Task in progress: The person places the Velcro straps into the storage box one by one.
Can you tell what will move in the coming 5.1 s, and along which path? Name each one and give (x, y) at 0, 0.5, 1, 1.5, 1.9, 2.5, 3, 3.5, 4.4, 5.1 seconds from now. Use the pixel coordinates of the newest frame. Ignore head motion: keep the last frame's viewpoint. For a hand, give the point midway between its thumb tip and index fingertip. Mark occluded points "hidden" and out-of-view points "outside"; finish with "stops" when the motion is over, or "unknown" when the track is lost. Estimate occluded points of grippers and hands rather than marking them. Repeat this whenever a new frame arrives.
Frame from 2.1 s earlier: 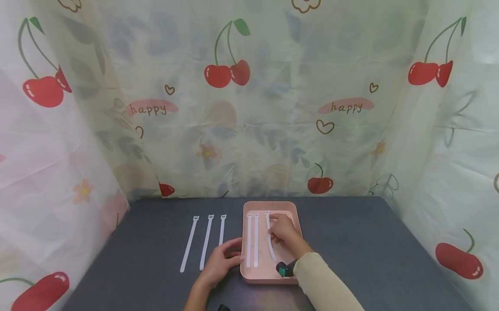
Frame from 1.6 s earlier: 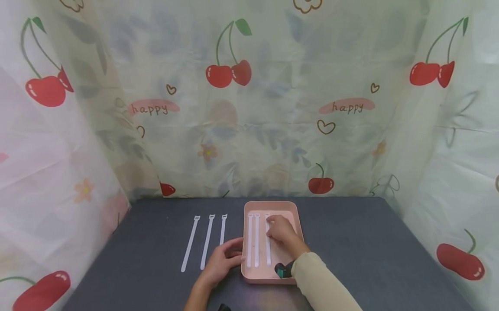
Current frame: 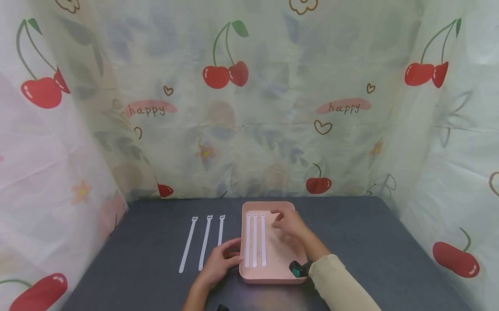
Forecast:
left hand: (243, 244) (243, 244) (244, 244) (244, 244) (243, 244) (234, 235) (218, 230) (206, 230) (195, 232) (194, 234)
right hand: (271, 216) (281, 218) (290, 218) (295, 223) (294, 226) stops

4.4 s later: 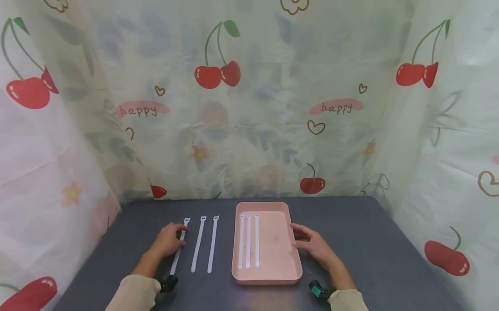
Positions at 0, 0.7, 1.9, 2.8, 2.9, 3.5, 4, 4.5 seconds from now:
white Velcro strap: (179, 247) (180, 247) (200, 244) (225, 240) (229, 239) (245, 232) (259, 236) (272, 246)
left hand: (188, 233) (187, 235) (207, 226) (232, 224) (235, 223) (249, 215) (263, 220) (275, 225)

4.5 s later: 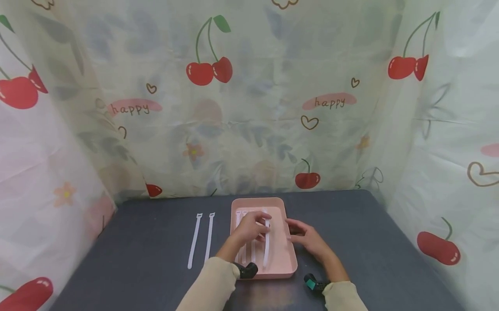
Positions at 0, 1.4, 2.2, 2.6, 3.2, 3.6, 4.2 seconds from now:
white Velcro strap: (267, 241) (276, 243) (276, 243) (277, 237) (283, 238) stops
left hand: (270, 221) (272, 229) (276, 239) (277, 235) (281, 234) (279, 227) (268, 220)

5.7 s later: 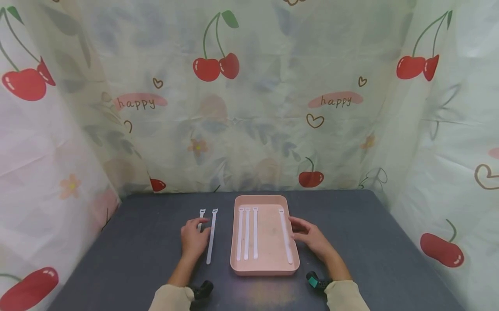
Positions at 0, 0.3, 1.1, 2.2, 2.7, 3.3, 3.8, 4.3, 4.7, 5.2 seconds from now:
white Velcro strap: (197, 236) (197, 236) (197, 238) (215, 232) (232, 228) (248, 227) (266, 236) (272, 241) stops
left hand: (210, 221) (205, 223) (201, 226) (222, 217) (238, 215) (252, 211) (266, 216) (272, 225) stops

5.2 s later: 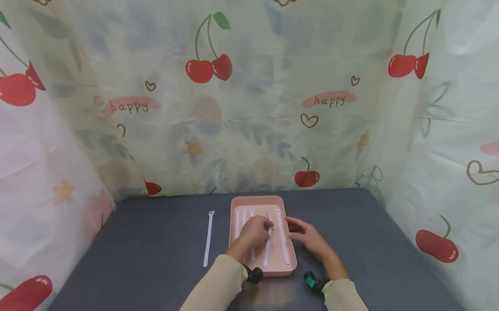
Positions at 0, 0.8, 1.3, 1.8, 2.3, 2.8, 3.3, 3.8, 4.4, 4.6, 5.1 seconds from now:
left hand: (271, 228) (270, 228) (270, 230) (271, 227) (268, 218) (249, 209) (233, 212) (225, 219) (216, 225) (215, 226) (213, 229)

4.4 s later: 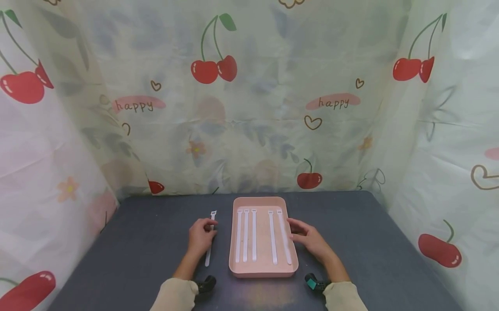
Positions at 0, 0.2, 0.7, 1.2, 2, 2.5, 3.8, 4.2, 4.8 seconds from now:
white Velcro strap: (211, 238) (210, 238) (210, 239) (210, 240) (219, 228) (235, 222) (261, 236) stops
left hand: (218, 225) (218, 226) (215, 228) (215, 230) (225, 210) (241, 204) (265, 218) (266, 220) (266, 224)

